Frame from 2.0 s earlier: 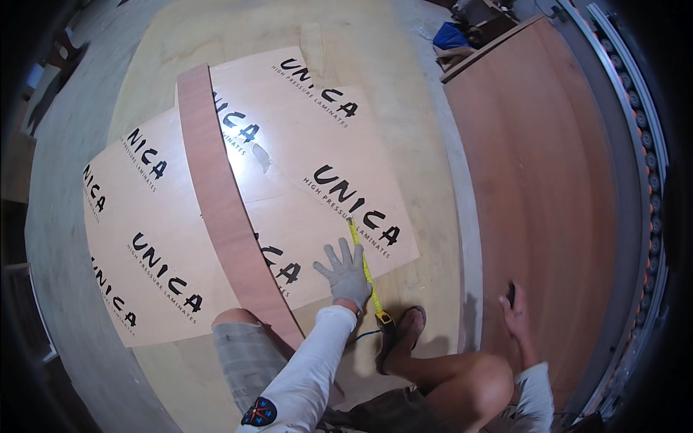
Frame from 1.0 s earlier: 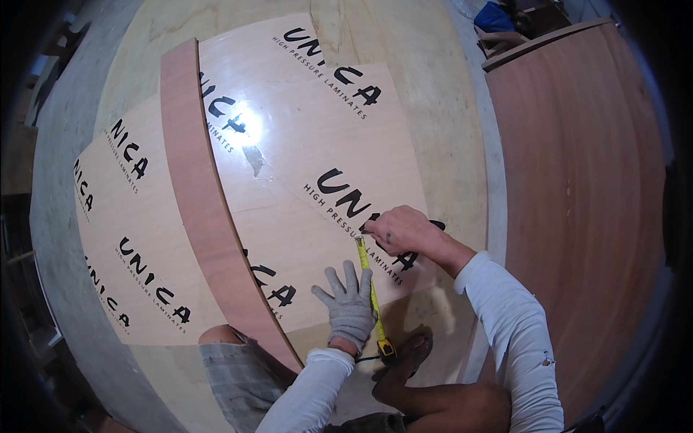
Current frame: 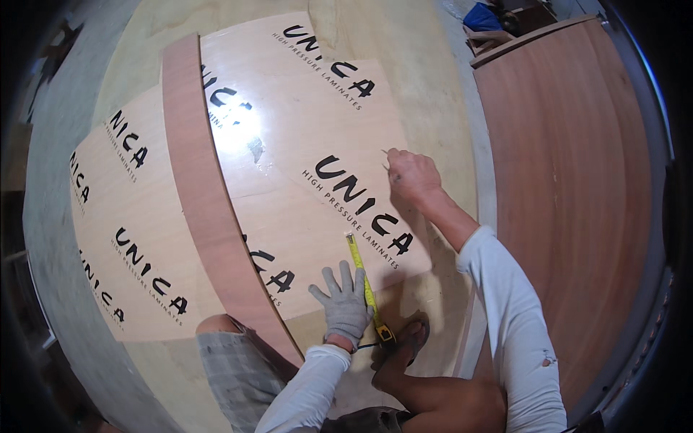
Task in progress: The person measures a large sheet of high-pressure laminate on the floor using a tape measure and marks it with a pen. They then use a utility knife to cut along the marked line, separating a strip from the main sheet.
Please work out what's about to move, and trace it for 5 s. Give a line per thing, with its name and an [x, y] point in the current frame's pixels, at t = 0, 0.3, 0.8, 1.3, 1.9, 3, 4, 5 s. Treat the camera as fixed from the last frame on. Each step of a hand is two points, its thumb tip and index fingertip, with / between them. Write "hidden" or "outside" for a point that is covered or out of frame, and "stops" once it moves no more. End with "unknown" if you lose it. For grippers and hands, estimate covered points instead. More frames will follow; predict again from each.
black utility knife: [407, 166] [398, 214] [401, 208] [400, 208] [425, 159] [418, 341] [407, 338] [400, 327]
left hand: [370, 305]/[359, 269] [373, 304]/[357, 272] [373, 303]/[363, 275] [372, 303]/[364, 275] [371, 302]/[362, 275] [365, 295]/[355, 267] [364, 294]/[354, 267] [363, 302]/[350, 282]
right hand: [394, 172]/[394, 168] [377, 225]/[374, 222] [381, 221]/[378, 220] [378, 221]/[377, 221] [416, 153]/[418, 150] [374, 342]/[385, 315] [364, 335]/[374, 311] [364, 334]/[368, 318]

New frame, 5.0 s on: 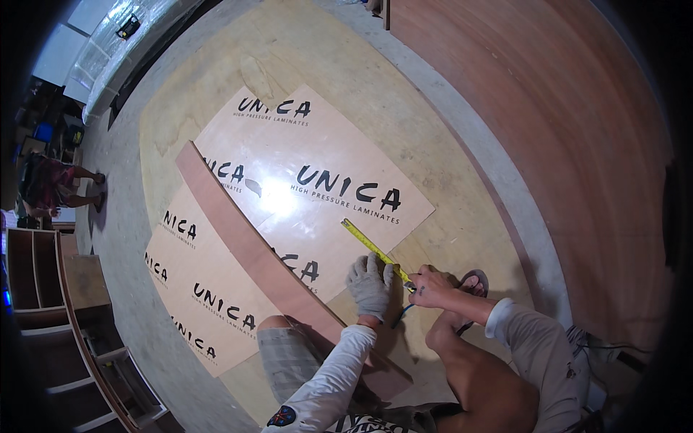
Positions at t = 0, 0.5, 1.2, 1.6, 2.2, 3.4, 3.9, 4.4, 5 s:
yellow and black tape measure: [413, 287] [408, 292] [340, 287] [320, 264] [292, 270] [292, 268] [302, 265] [298, 252] [296, 255]
black utility knife: [446, 281] [435, 291] [407, 255] [439, 221] [440, 206] [436, 203] [438, 200] [436, 196] [433, 195]
left hand: [391, 267]/[374, 255] [407, 274]/[409, 276] [362, 271]/[364, 276] [343, 252]/[341, 261] [313, 257]/[311, 265] [312, 255]/[316, 252] [322, 250]/[325, 251] [321, 231]/[317, 237] [323, 234]/[319, 246]
right hand: [411, 299]/[413, 283] [412, 301]/[409, 283] [384, 249]/[388, 243] [413, 198]/[416, 199] [415, 179]/[425, 180] [414, 178]/[418, 180] [413, 176]/[418, 179] [409, 170]/[418, 172] [406, 170]/[414, 167]

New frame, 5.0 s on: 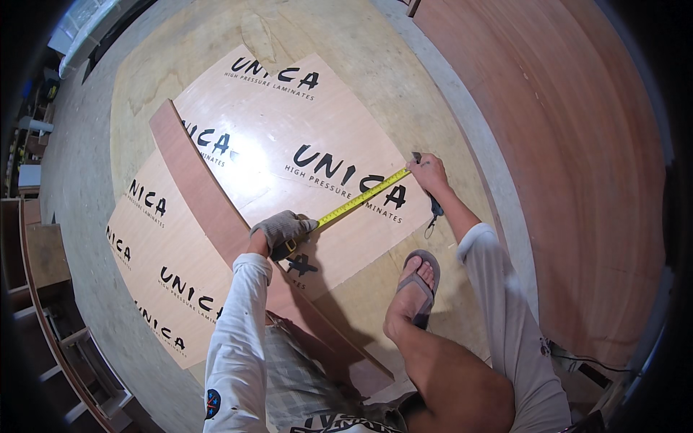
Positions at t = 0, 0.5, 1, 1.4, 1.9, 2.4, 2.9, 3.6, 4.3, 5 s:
yellow and black tape measure: [285, 246] [296, 232] [311, 216] stops
black utility knife: [431, 195] [428, 191] [430, 187] [430, 188] [430, 188] [433, 186] [442, 198] [399, 181] [392, 171] [392, 172]
left hand: [316, 224]/[308, 236] [328, 204]/[311, 219] [341, 196]/[319, 206] stops
right hand: [408, 165]/[415, 163] [405, 160]/[412, 159] [405, 159]/[411, 158] [404, 159]/[410, 159] [403, 160]/[410, 158] [403, 160]/[415, 161] [404, 165]/[411, 178] [360, 189]/[365, 189] stops

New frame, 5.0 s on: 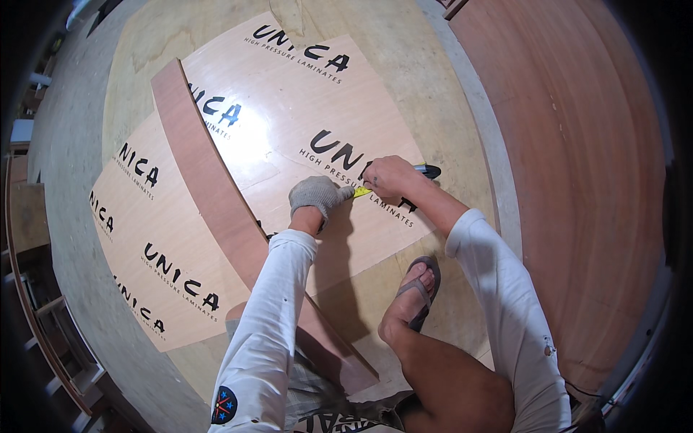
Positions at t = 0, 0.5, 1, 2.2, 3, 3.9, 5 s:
yellow and black tape measure: [319, 204] [319, 203] [320, 203] [343, 238] [342, 240] [336, 275] [237, 291]
black utility knife: [409, 173] [408, 174] [409, 172] [403, 162] [400, 191] [453, 311] hidden
left hand: [352, 189]/[329, 197] [353, 190]/[329, 197] [355, 190]/[329, 197] [368, 219]/[351, 236] [370, 223]/[349, 237] [346, 270]/[340, 265] [199, 252]/[175, 250]
right hand: [376, 184]/[378, 185] [376, 184]/[378, 186] [379, 185]/[379, 187] [365, 166]/[363, 164] [374, 195]/[374, 194] [443, 288]/[444, 287] [547, 331]/[496, 341]

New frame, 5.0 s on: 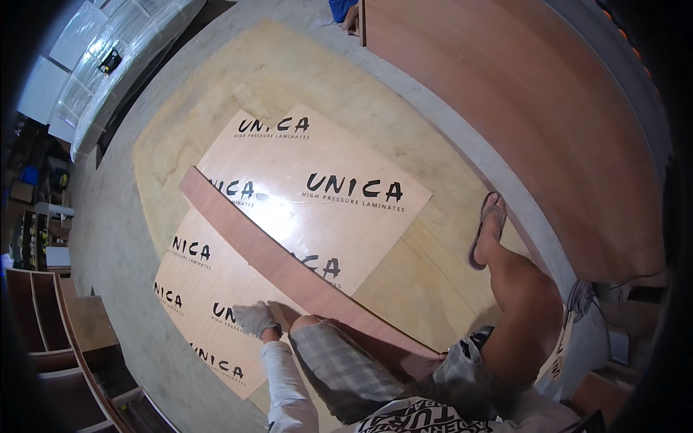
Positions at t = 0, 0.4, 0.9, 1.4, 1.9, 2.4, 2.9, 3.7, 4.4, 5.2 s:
yellow and black tape measure: [293, 312] [268, 323] [268, 323] [268, 323] [268, 323] [268, 323] [268, 323] [266, 323] [326, 305] [387, 266]
black utility knife: hidden hidden hidden hidden hidden hidden hidden hidden [515, 272] [427, 269]
long reddish wooden plank: [279, 271] [282, 272] [315, 233] [326, 223] [317, 227] [320, 221] [326, 215] [278, 260] stops
left hand: [258, 299]/[238, 305] [300, 262]/[264, 269] [351, 233]/[315, 233] [356, 215]/[317, 214] [348, 226]/[309, 228] [355, 221]/[316, 222] [359, 218]/[320, 216] [282, 314]/[254, 318] [314, 287]/[325, 260] [403, 281]/[384, 254]
right hand: [505, 208]/[489, 250] [498, 190]/[489, 204] [494, 193]/[494, 198] [494, 191]/[496, 198] [494, 193]/[491, 195] [481, 207]/[489, 192] [496, 197]/[489, 194] [496, 197]/[487, 196] [491, 290]/[483, 260] [401, 265]/[401, 263]

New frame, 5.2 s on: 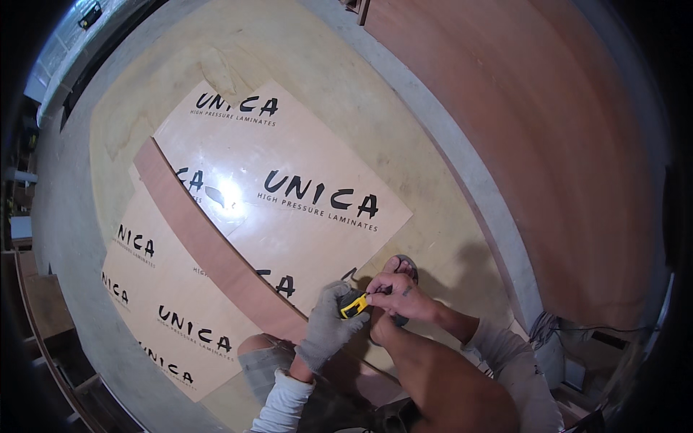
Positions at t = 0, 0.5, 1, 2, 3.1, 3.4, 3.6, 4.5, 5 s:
yellow and black tape measure: [352, 305] [324, 291] [301, 244] [292, 235] stops
black utility knife: [396, 306] [402, 277] [412, 195] [405, 193] stops
left hand: [367, 317]/[348, 284] [336, 298]/[328, 271] [307, 253]/[312, 232] [299, 239]/[297, 230] stops
right hand: [367, 300]/[368, 294] [371, 255]/[379, 257] [382, 173]/[390, 180] [375, 166]/[381, 171] stops

